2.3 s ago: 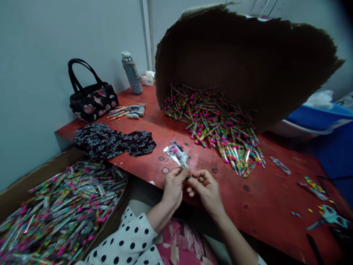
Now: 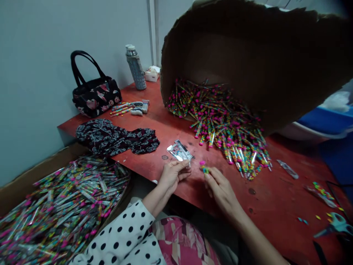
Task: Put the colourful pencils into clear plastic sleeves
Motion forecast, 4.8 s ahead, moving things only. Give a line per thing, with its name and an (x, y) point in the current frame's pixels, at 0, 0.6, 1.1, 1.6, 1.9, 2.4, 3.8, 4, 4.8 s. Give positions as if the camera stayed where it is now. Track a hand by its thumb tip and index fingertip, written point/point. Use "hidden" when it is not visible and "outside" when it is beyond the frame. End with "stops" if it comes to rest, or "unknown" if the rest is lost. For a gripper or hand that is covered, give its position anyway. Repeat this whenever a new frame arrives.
colourful pencil with pink cap: (206, 172) (202, 180) (203, 180) (200, 178) (200, 178) (193, 176) hidden hidden hidden
clear plastic sleeve: (187, 161) (190, 162) (194, 164) (190, 161) (191, 161) (186, 161) hidden hidden hidden
colourful pencil with pink cap: hidden hidden hidden hidden hidden hidden (210, 146) (206, 150) (204, 166)
left hand: (189, 161)/(188, 165) (194, 162)/(192, 164) (200, 168)/(197, 168) (194, 164)/(198, 169) (196, 166)/(196, 172) (190, 164)/(190, 167) (187, 152)/(185, 153) (188, 153)/(188, 153) (191, 159)/(190, 162)
right hand: (207, 175)/(199, 170) (203, 185)/(197, 179) (203, 183)/(202, 177) (201, 183)/(202, 181) (203, 183)/(203, 181) (197, 185)/(197, 178) (208, 150)/(205, 146) (205, 148)/(202, 152) unknown

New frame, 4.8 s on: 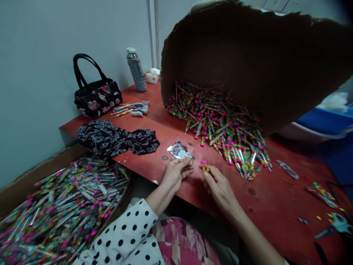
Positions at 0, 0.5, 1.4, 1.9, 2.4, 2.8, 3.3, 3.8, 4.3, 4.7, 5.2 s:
colourful pencil with pink cap: (204, 166) (203, 177) (194, 165) hidden hidden hidden hidden hidden hidden hidden hidden
colourful pencil with pink cap: hidden hidden hidden hidden (203, 148) (200, 150) (205, 147) (205, 160) (200, 173) (200, 165) (196, 165)
clear plastic sleeve: hidden hidden hidden hidden hidden (187, 150) (193, 152) (187, 159) (192, 155) (196, 158) (193, 159)
left hand: (191, 159)/(190, 163) (199, 163)/(197, 166) (202, 174)/(203, 180) (162, 162)/(165, 155) (186, 152)/(185, 153) (187, 150)/(186, 152) (192, 157)/(192, 158) (190, 152)/(188, 157) (197, 154)/(194, 159) (203, 166)/(200, 171) (201, 168)/(199, 172)

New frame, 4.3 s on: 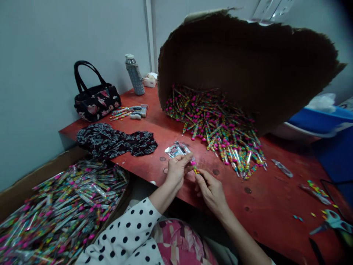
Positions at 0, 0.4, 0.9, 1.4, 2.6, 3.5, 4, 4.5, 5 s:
colourful pencil with pink cap: (197, 172) (197, 165) (193, 165) hidden hidden hidden hidden hidden hidden
colourful pencil with pink cap: hidden hidden hidden hidden (211, 145) (205, 152) (201, 171) (196, 177) (199, 177)
clear plastic sleeve: hidden hidden hidden hidden (176, 161) (194, 165) (185, 162) (186, 161) (188, 162)
left hand: (193, 154)/(191, 159) (199, 165)/(197, 170) (197, 168)/(196, 171) (109, 174)/(135, 156) (177, 158)/(179, 154) (196, 170)/(197, 175) (187, 162)/(187, 163) (189, 161)/(188, 163) (193, 166)/(192, 165)
right hand: (197, 176)/(193, 171) (199, 173)/(201, 169) (198, 174)/(201, 172) (209, 152)/(206, 151) (221, 154)/(225, 152) (194, 157)/(201, 156) (204, 176)/(200, 171) (200, 183)/(196, 174) (201, 182)/(197, 172)

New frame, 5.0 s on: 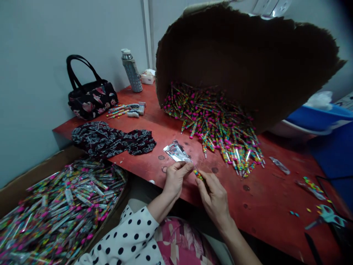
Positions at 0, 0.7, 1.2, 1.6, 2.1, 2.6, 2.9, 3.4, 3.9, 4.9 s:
colourful pencil with pink cap: (199, 176) (191, 166) (186, 163) (80, 165) hidden hidden hidden hidden hidden hidden
clear plastic sleeve: (188, 161) (187, 160) (182, 158) (77, 165) hidden hidden hidden hidden hidden hidden
colourful pencil with pink cap: hidden hidden hidden (206, 145) (205, 147) (205, 147) (205, 150) (197, 174) (202, 174) (111, 163)
clear plastic sleeve: hidden hidden hidden hidden hidden (193, 155) (191, 153) (187, 159) (193, 161) (109, 162)
left hand: (193, 165)/(192, 164) (194, 167)/(193, 170) (192, 168)/(193, 173) (119, 160)/(136, 154) (182, 150)/(183, 149) (191, 160)/(191, 158) (194, 160)/(194, 162) (191, 155)/(188, 158) (201, 166)/(197, 169) (121, 170)/(144, 157)
right hand: (201, 181)/(197, 171) (196, 177)/(195, 180) (188, 175)/(189, 180) (206, 145)/(206, 142) (205, 148)/(206, 150) (196, 150)/(200, 146) (197, 151)/(200, 150) (198, 180)/(194, 173) (201, 175)/(203, 171) (204, 155)/(203, 154)

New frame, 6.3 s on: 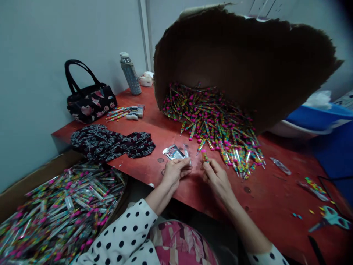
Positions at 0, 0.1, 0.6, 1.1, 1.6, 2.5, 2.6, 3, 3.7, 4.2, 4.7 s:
colourful pencil with pink cap: (207, 160) (202, 170) (200, 175) (194, 173) (187, 166) hidden hidden hidden hidden hidden hidden
colourful pencil with pink cap: hidden hidden hidden hidden hidden (202, 151) (195, 149) (199, 148) (196, 176) (196, 170) (188, 164)
clear plastic sleeve: hidden hidden hidden hidden hidden (184, 153) (186, 152) (187, 156) (186, 163) (189, 161) (185, 160)
left hand: (190, 159)/(190, 162) (189, 157)/(188, 161) (197, 162)/(194, 165) (192, 164)/(191, 166) (195, 172)/(194, 175) (183, 155)/(184, 154) (185, 159)/(189, 155) (185, 162)/(186, 157) (187, 159)/(186, 162) (197, 167)/(195, 174) (197, 171)/(197, 177)
right hand: (204, 164)/(201, 167) (203, 175)/(199, 174) (201, 180)/(197, 178) (199, 180)/(198, 176) (194, 178)/(195, 178) (198, 152)/(198, 153) (191, 149)/(192, 153) (189, 150)/(195, 148) (198, 182)/(192, 175) (197, 177)/(199, 172) (196, 176)/(198, 177)

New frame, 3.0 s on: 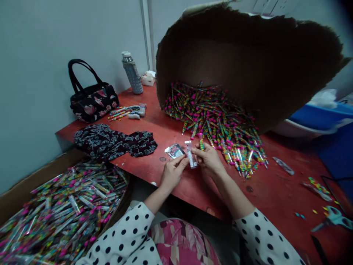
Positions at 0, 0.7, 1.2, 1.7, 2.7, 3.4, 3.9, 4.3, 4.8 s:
colourful pencil with pink cap: (202, 146) (199, 174) (199, 169) (191, 163) hidden hidden hidden hidden hidden
clear plastic sleeve: (190, 155) (189, 162) (192, 160) (188, 159) hidden hidden hidden hidden hidden
colourful pencil with pink cap: hidden hidden hidden hidden (198, 140) (205, 147) (203, 164) (200, 170) (196, 170)
clear plastic sleeve: hidden hidden hidden hidden hidden (193, 153) (188, 159) (190, 154) (187, 157)
left hand: (188, 161)/(189, 156) (190, 157)/(189, 160) (200, 166)/(198, 173) (200, 170)/(200, 176) (182, 153)/(181, 153) (190, 157)/(190, 153) (191, 154)/(189, 157) (196, 156)/(194, 159) (194, 161)/(193, 163)
right hand: (192, 148)/(198, 147) (201, 181)/(195, 174) (200, 175)/(202, 171) (200, 175)/(201, 176) (196, 142)/(194, 144) (195, 150)/(200, 148) (203, 168)/(199, 165) (202, 176)/(197, 169) (201, 177)/(200, 173)

